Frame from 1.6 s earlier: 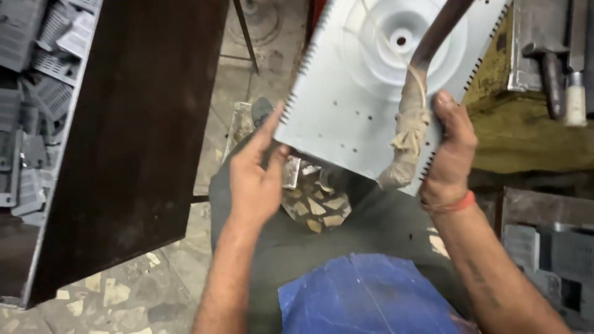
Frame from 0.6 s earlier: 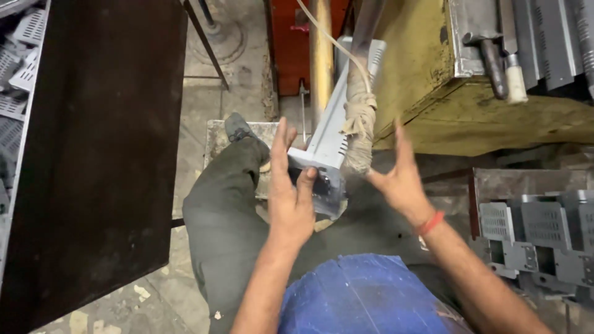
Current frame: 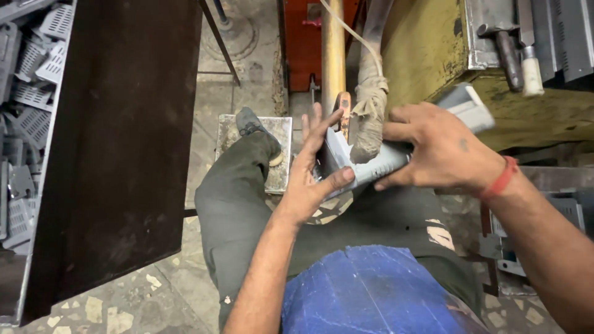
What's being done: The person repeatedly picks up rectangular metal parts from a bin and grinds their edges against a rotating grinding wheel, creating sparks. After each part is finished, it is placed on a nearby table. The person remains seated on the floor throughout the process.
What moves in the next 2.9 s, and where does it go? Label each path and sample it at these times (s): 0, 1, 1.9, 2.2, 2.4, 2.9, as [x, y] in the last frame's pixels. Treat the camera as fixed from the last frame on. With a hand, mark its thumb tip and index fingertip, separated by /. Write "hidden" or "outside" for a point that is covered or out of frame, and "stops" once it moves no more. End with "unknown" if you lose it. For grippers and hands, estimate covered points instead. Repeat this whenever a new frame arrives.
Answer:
grey sheet-metal chassis with circular embossing: [408, 144] [433, 127] [365, 221] [298, 205] [284, 151] [274, 106]
left hand: [353, 174]/[336, 118] [351, 163]/[345, 113] [262, 250]/[275, 226] [330, 199]/[311, 205] [330, 158]/[308, 160] [333, 119]/[318, 110]
right hand: [381, 190]/[376, 135] [395, 177]/[390, 136] [497, 212]/[452, 138] [384, 253]/[377, 175] [366, 207]/[374, 154] [358, 164]/[364, 135]

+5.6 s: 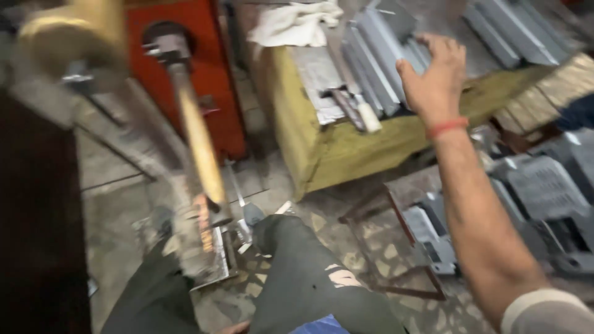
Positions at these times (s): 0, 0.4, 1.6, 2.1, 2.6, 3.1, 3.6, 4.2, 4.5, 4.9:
grey sheet-metal chassis with circular embossing: [394, 51] hidden hidden hidden [286, 165] [283, 196] [280, 199] [241, 145] [241, 139] [240, 137]
small grey slotted end plate: hidden hidden outside outside outside [253, 272] [242, 261] [193, 208] [190, 199] [197, 203]
left hand: [242, 333]/[250, 325] [206, 325]/[207, 305] outside outside/[146, 326] outside [203, 271]/[222, 250] [196, 254]/[202, 232] [227, 227]/[160, 188] [220, 218]/[161, 178] [220, 223]/[162, 183]
right hand: [406, 65]/[420, 45] [211, 54]/[211, 31] unknown

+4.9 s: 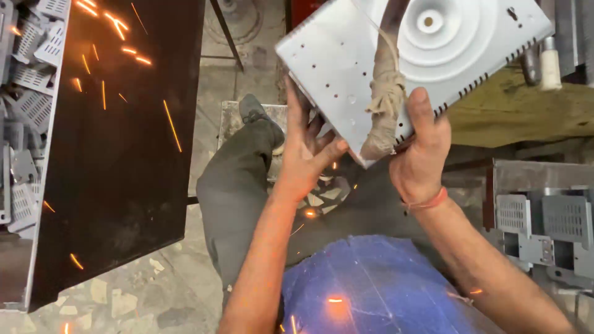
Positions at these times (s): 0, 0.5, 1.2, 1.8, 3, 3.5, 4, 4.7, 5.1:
grey sheet-metal chassis with circular embossing: [408, 56] [413, 75] [407, 78] [386, 78] [368, 75] [354, 80] [351, 123] [436, 140] [439, 130]
left hand: [344, 146]/[287, 80] [325, 168]/[326, 127] [324, 174]/[335, 138] [292, 169]/[302, 131] [278, 142]/[266, 106] [268, 143]/[258, 113] [318, 147]/[287, 105] [354, 184]/[344, 117] [357, 184]/[345, 115]
right hand: [423, 97]/[407, 76] [475, 72]/[449, 56] [469, 64]/[444, 55] [450, 76]/[411, 57] [426, 87]/[402, 82] [414, 94]/[394, 97] [372, 142]/[397, 88] [389, 196]/[401, 155] [405, 182]/[393, 141]

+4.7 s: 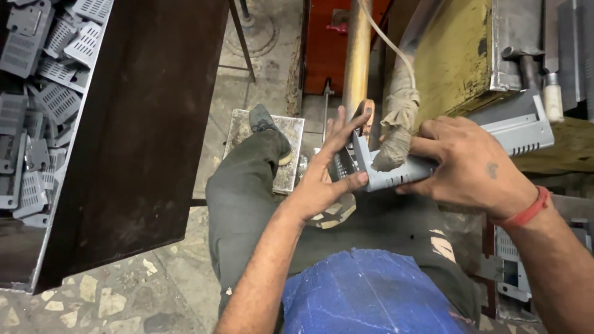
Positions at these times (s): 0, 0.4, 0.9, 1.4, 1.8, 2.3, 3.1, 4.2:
grey sheet-metal chassis with circular embossing: [450, 144] [454, 135] [460, 127] [378, 212] [344, 231] [290, 108] [288, 99] [307, 117]
left hand: [371, 180]/[365, 117] [373, 180]/[367, 115] [356, 147]/[359, 108] [265, 203]/[272, 177] [334, 225]/[327, 231] [353, 134]/[339, 124] [352, 126]/[333, 119] [359, 137]/[339, 137]
right hand: [401, 195]/[415, 158] [416, 184]/[409, 144] [412, 178]/[414, 141] [408, 252]/[402, 198] [436, 259]/[447, 174] [369, 176]/[381, 139] [363, 171]/[375, 137] [395, 158]/[390, 141]

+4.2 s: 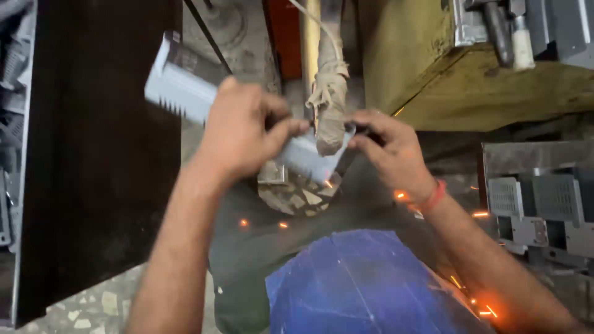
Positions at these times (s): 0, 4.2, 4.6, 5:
grey sheet-metal chassis with circular embossing: hidden hidden [320, 103] [328, 113]
small grey slotted end plate: hidden [177, 263] [227, 264] [214, 230]
left hand: [304, 125]/[286, 128] [129, 251]/[156, 231] [206, 259]/[182, 256] [163, 209]/[175, 183]

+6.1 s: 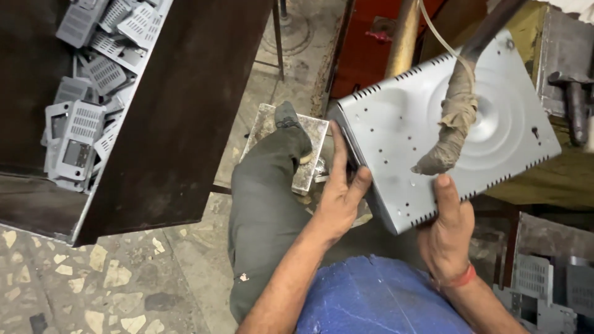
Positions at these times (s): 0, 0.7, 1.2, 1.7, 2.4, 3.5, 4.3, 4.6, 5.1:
grey sheet-metal chassis with circular embossing: [445, 130] [467, 99] [471, 89] [457, 95] [470, 99] [433, 94] [391, 127] [402, 144] [481, 160]
small grey slotted end plate: [362, 172] [375, 113] [375, 129] hidden hidden hidden [380, 170] [359, 154] [383, 157]
left hand: [364, 166]/[330, 123] [401, 161]/[365, 86] [393, 152]/[347, 87] [353, 165]/[370, 130] [381, 170]/[388, 138] [329, 144]/[333, 103] [377, 151]/[370, 110] [395, 163]/[380, 112] [400, 179]/[397, 121]
right hand: [445, 178]/[427, 167] [462, 140]/[445, 119] [479, 123]/[461, 103] [513, 109]/[488, 103] [525, 107]/[495, 94] [480, 121]/[458, 113] [429, 163]/[422, 148] [406, 158]/[417, 118] [430, 197]/[442, 156]

